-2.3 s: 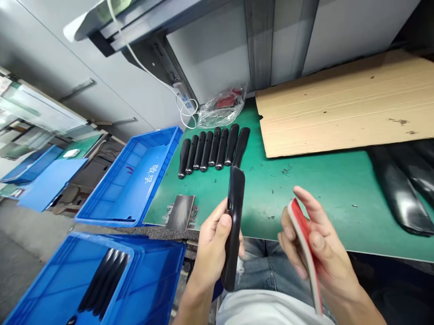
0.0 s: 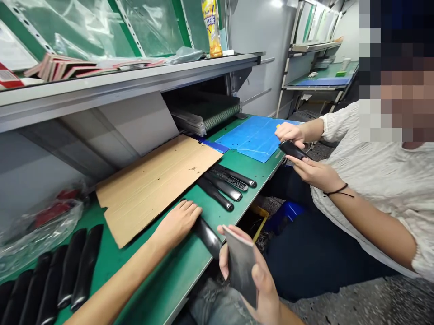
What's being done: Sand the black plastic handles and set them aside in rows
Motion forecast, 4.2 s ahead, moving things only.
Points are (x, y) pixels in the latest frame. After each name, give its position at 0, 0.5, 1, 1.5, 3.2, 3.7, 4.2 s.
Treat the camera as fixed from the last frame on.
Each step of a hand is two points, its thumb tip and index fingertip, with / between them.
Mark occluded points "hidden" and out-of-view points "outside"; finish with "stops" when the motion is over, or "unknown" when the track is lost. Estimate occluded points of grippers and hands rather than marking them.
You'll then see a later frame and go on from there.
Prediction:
red-backed sanding pad: (241, 265) (163, 316) (84, 318) outside outside outside hidden
black plastic handle: (205, 235) (188, 261) (160, 302) outside outside outside outside
right hand: (256, 264)/(231, 228) outside/(155, 306) outside outside outside outside unknown

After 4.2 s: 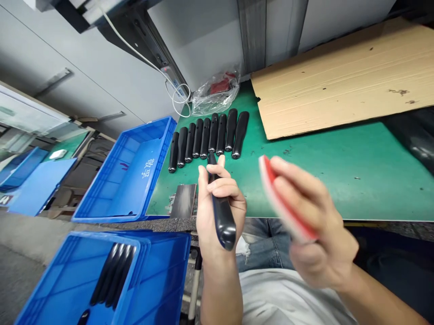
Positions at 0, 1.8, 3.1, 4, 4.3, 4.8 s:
red-backed sanding pad: hidden (259, 182) outside (242, 260) (288, 141) (292, 189)
black plastic handle: (220, 203) (220, 211) (224, 131) stops
black plastic handle: hidden hidden (374, 155) (251, 199) (224, 213) (258, 221)
left hand: (209, 170)/(212, 157) (212, 168)/(216, 165) (389, 164)/(373, 150) (247, 184)/(263, 183) (226, 198)/(242, 194) (249, 209)/(276, 208)

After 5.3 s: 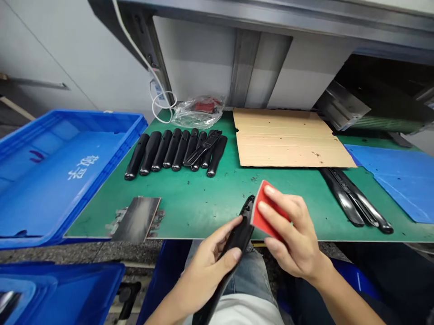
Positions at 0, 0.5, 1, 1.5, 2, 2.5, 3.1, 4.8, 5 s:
red-backed sanding pad: (268, 210) (200, 274) (234, 252) (258, 231) hidden hidden (286, 196) (286, 158) (268, 178)
black plastic handle: (231, 255) (187, 237) (138, 210) (217, 222) (203, 218) (211, 224) (194, 144) stops
black plastic handle: hidden hidden hidden hidden hidden (330, 205) (330, 205) (235, 256) (202, 226)
left hand: (240, 244)/(240, 215) (208, 219)/(221, 207) (136, 187)/(159, 179) (204, 202)/(204, 202) (199, 199)/(192, 202) (193, 179)/(193, 184) (212, 141)/(197, 137) (230, 234)/(240, 230) (208, 211)/(213, 208)
right hand: (270, 230)/(264, 200) (221, 270)/(195, 265) (250, 261)/(228, 225) (281, 221)/(241, 181) unknown

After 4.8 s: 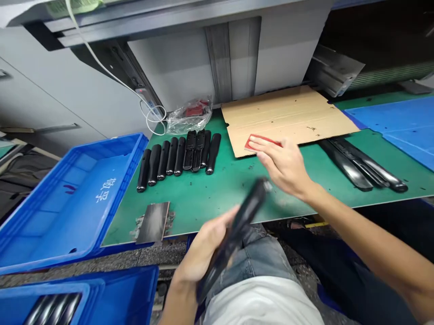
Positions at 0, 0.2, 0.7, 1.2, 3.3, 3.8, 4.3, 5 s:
red-backed sanding pad: (261, 144) (252, 165) (226, 244) (219, 206) (227, 252) (233, 231) (239, 209) (238, 207)
black plastic handle: (233, 239) (200, 218) (208, 228) (216, 237) (209, 218) (203, 212) (196, 201) (196, 200)
left hand: (223, 220)/(236, 216) (202, 205)/(209, 202) unknown
right hand: (255, 179)/(238, 174) (258, 172)/(243, 160) (230, 279)/(211, 247) (231, 216)/(212, 209) (244, 192)/(235, 196) unknown

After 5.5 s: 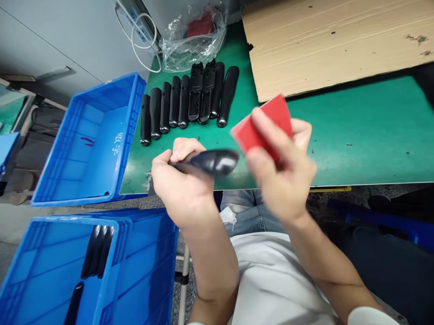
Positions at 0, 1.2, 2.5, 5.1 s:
red-backed sanding pad: (263, 129) (320, 137) hidden (361, 132)
black plastic handle: (200, 163) (201, 188) (219, 175) (184, 90)
left hand: (182, 146)/(169, 160) (206, 139)/(197, 151) (202, 138)/(196, 151) (214, 61)/(200, 57)
right hand: (263, 146)/(261, 118) (308, 177)/(307, 132) unknown

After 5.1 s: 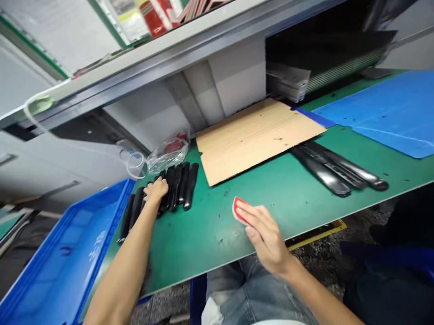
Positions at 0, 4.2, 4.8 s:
red-backed sanding pad: (242, 210) (249, 223) (253, 219)
black plastic handle: hidden (214, 165) (236, 163)
left hand: (174, 172)/(167, 170) (135, 251)/(140, 236) (248, 161)/(244, 156)
right hand: (248, 226)/(236, 210) (244, 227)/(247, 203) (249, 228)/(249, 206)

